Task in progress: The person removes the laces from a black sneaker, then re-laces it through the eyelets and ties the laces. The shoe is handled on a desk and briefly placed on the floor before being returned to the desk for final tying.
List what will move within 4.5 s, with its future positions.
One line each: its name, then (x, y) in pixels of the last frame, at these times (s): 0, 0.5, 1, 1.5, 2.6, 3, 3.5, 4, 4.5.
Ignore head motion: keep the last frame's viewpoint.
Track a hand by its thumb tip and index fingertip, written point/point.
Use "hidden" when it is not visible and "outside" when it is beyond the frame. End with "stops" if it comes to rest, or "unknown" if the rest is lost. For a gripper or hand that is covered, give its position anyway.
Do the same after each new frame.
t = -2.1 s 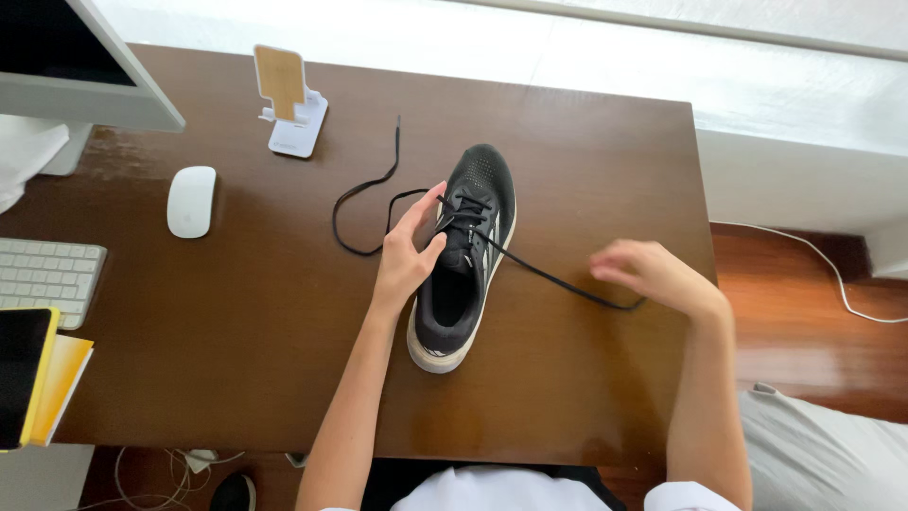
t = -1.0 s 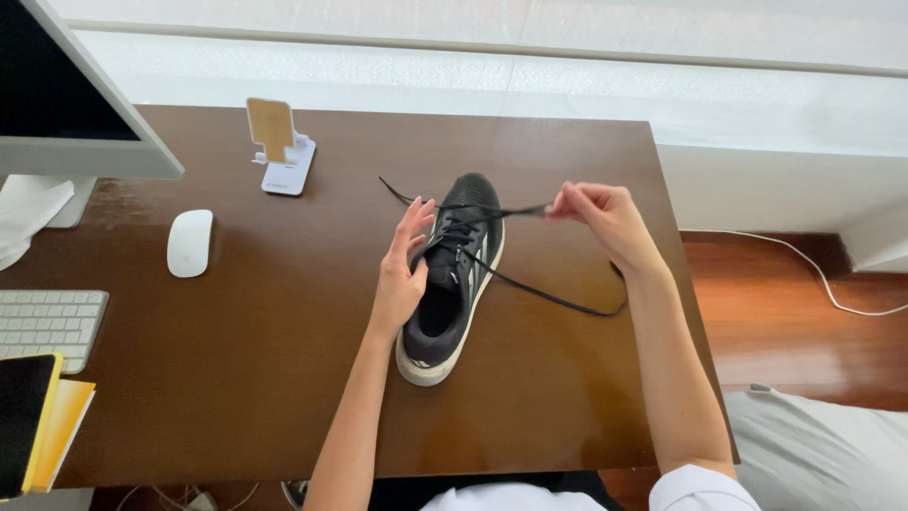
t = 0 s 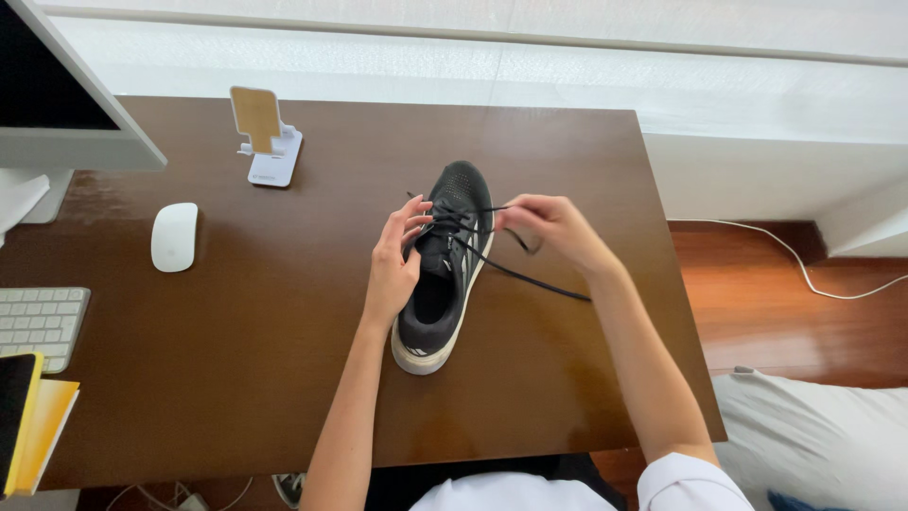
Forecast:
black shoelace: (465, 223) (486, 218) (478, 247) (469, 237) (493, 215) (494, 231) (468, 223) stops
left hand: (413, 252)/(422, 196) (414, 257)/(426, 203) (419, 253)/(428, 207) (421, 251)/(437, 211) (422, 241)/(431, 251) (435, 258)/(442, 266) (465, 246)/(456, 226) (469, 241)/(469, 230) (458, 238)/(460, 215)
right hand: (511, 212)/(504, 223) (701, 222)/(689, 249) (517, 233)/(511, 223) (463, 215)/(453, 213) (860, 231)/(850, 224) (612, 195)/(599, 202) (475, 226)/(473, 220) stops

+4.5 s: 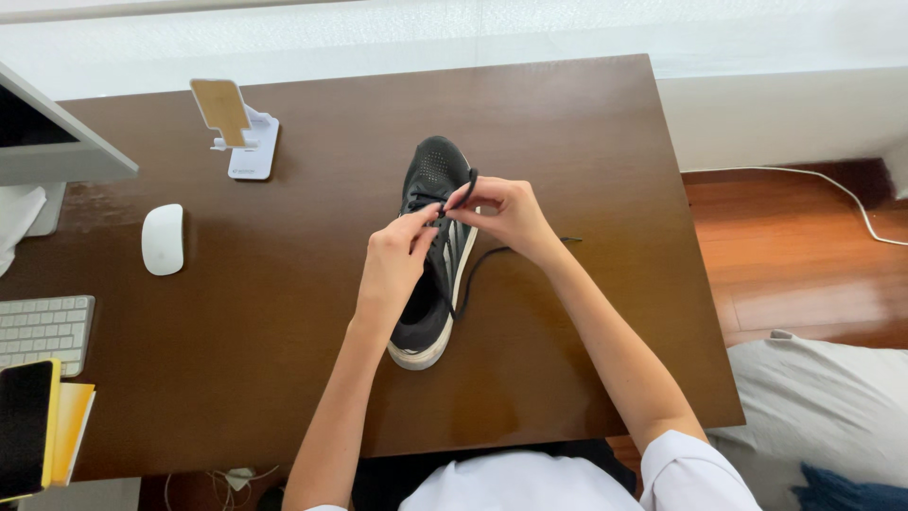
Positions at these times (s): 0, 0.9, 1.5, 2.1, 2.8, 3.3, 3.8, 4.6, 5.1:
black sneaker with white sole: (433, 255) (432, 254) (424, 253) (414, 259) (391, 241) (393, 235) (393, 236) (402, 250) (407, 248)
black shoelace: (447, 209) (442, 215) (415, 211) (411, 215) (424, 206) (381, 201) (394, 199) (410, 231) (429, 225)
left hand: (433, 225)/(434, 199) (433, 226)/(433, 183) (370, 222)/(380, 190) (384, 251)/(359, 223) (366, 242)/(342, 208) (376, 236)/(349, 213) (377, 241)/(363, 215) (387, 214)/(395, 209) (380, 232)/(398, 210)
right hand: (454, 213)/(452, 205) (442, 228)/(442, 215) (436, 234)/(435, 177) (430, 251)/(428, 248) (808, 220)/(782, 236) (427, 233)/(429, 198) (424, 211)/(428, 201) (429, 239)/(416, 226) (445, 218)/(440, 211)

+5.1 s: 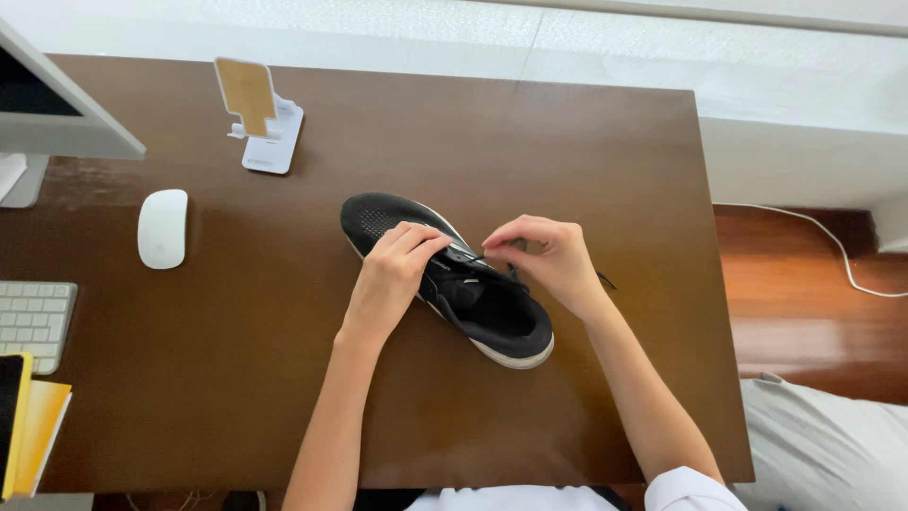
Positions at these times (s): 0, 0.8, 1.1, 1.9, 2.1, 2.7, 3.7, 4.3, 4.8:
black sneaker with white sole: (448, 280) (450, 276) (446, 280) (450, 295) (447, 296) (445, 303) (456, 320) (443, 318) (442, 315)
black shoelace: (475, 258) (465, 255) (446, 269) (454, 280) (431, 276) (429, 277) (474, 310) (462, 275) (460, 271)
left hand: (419, 258)/(443, 238) (452, 247)/(450, 242) (449, 245)/(451, 241) (416, 258)/(412, 241) (470, 314)/(424, 307) (421, 311)/(422, 290) (428, 299)/(428, 295) (405, 291)/(409, 269) (407, 283)/(407, 267)
right hand: (493, 252)/(488, 245) (482, 259)/(479, 248) (464, 289)/(463, 281) (480, 285)/(491, 286) (463, 316)/(470, 311) (480, 338)/(484, 322) (549, 288)/(577, 309) (881, 159)/(855, 164) outside/(905, 151)

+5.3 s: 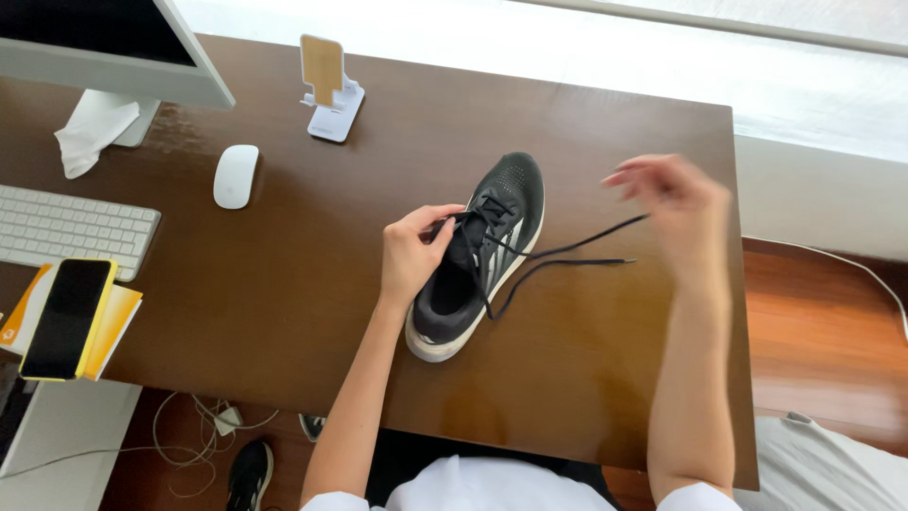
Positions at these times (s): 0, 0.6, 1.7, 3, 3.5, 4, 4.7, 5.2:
black sneaker with white sole: (477, 258) (483, 251) (494, 245) stops
black shoelace: (499, 243) (493, 225) (506, 220) (518, 240) (510, 218) stops
left hand: (451, 220)/(458, 206) (470, 249)/(471, 243) (483, 249)/(486, 243) (478, 247)/(493, 239) stops
right hand: (633, 173)/(623, 171) (502, 237)/(498, 227) (523, 223)/(523, 217) (881, 189)/(872, 180) (520, 225)/(516, 220) (524, 235)/(526, 232) (517, 243)/(519, 232) (516, 246)/(516, 233)

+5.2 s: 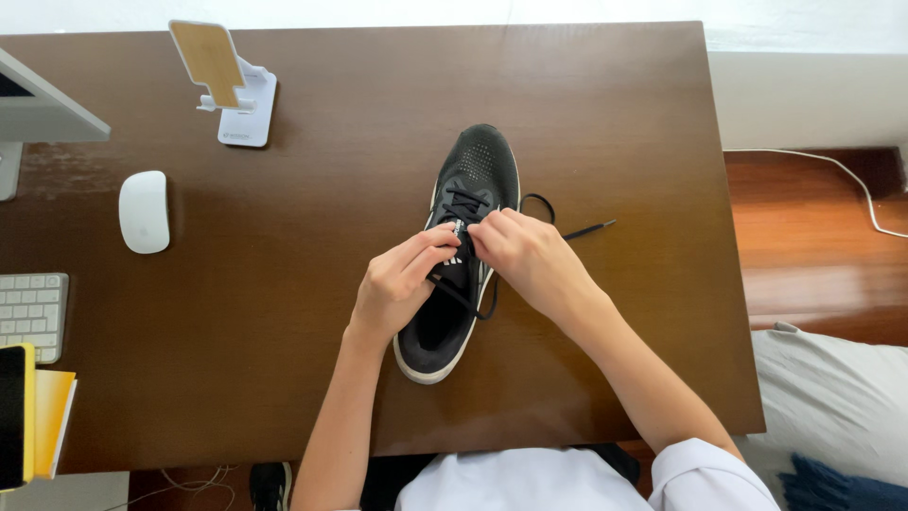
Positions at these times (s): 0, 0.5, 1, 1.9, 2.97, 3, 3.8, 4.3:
left hand: (431, 259)/(445, 249) (441, 254)/(446, 232) (447, 253)/(445, 235) (445, 253)/(446, 238) (435, 270)/(449, 234) (437, 263)/(445, 227) (439, 233)/(446, 231) (327, 192)/(350, 174)
right hand: (483, 247)/(480, 232) (480, 236)/(474, 228) (475, 235)/(487, 214) (477, 240)/(487, 222) (472, 237)/(480, 224) (472, 238)/(480, 224) (479, 241)/(486, 229) (456, 279)/(475, 273)

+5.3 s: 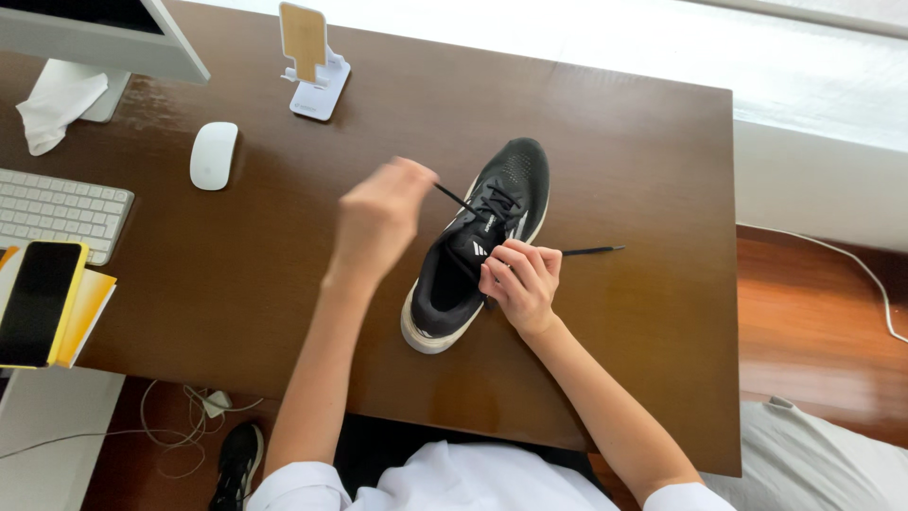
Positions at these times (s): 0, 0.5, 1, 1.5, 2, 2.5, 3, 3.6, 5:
black sneaker with white sole: (477, 247) (474, 245) (478, 243) (475, 243) (474, 239) (477, 244) (478, 243) (469, 256) (464, 266)
black shoelace: (475, 210) (461, 207) (494, 206) (490, 207) (501, 224) (489, 207) (482, 193) (425, 227) (485, 220)
left hand: (410, 187)/(425, 179) (340, 183)/(340, 178) (476, 241)/(486, 210) (469, 228)/(481, 214) (467, 238)/(481, 206) (461, 242)/(477, 206) (458, 233)/(480, 196) (361, 218)/(359, 191) (441, 238)/(430, 196)
right hand: (484, 257)/(490, 262) (486, 255)/(502, 249) (507, 243)/(510, 229) (521, 245)/(518, 233) (516, 248)/(522, 233) (506, 247)/(501, 229) (484, 242)/(488, 207) (444, 231)/(436, 222) (519, 197)/(500, 180)

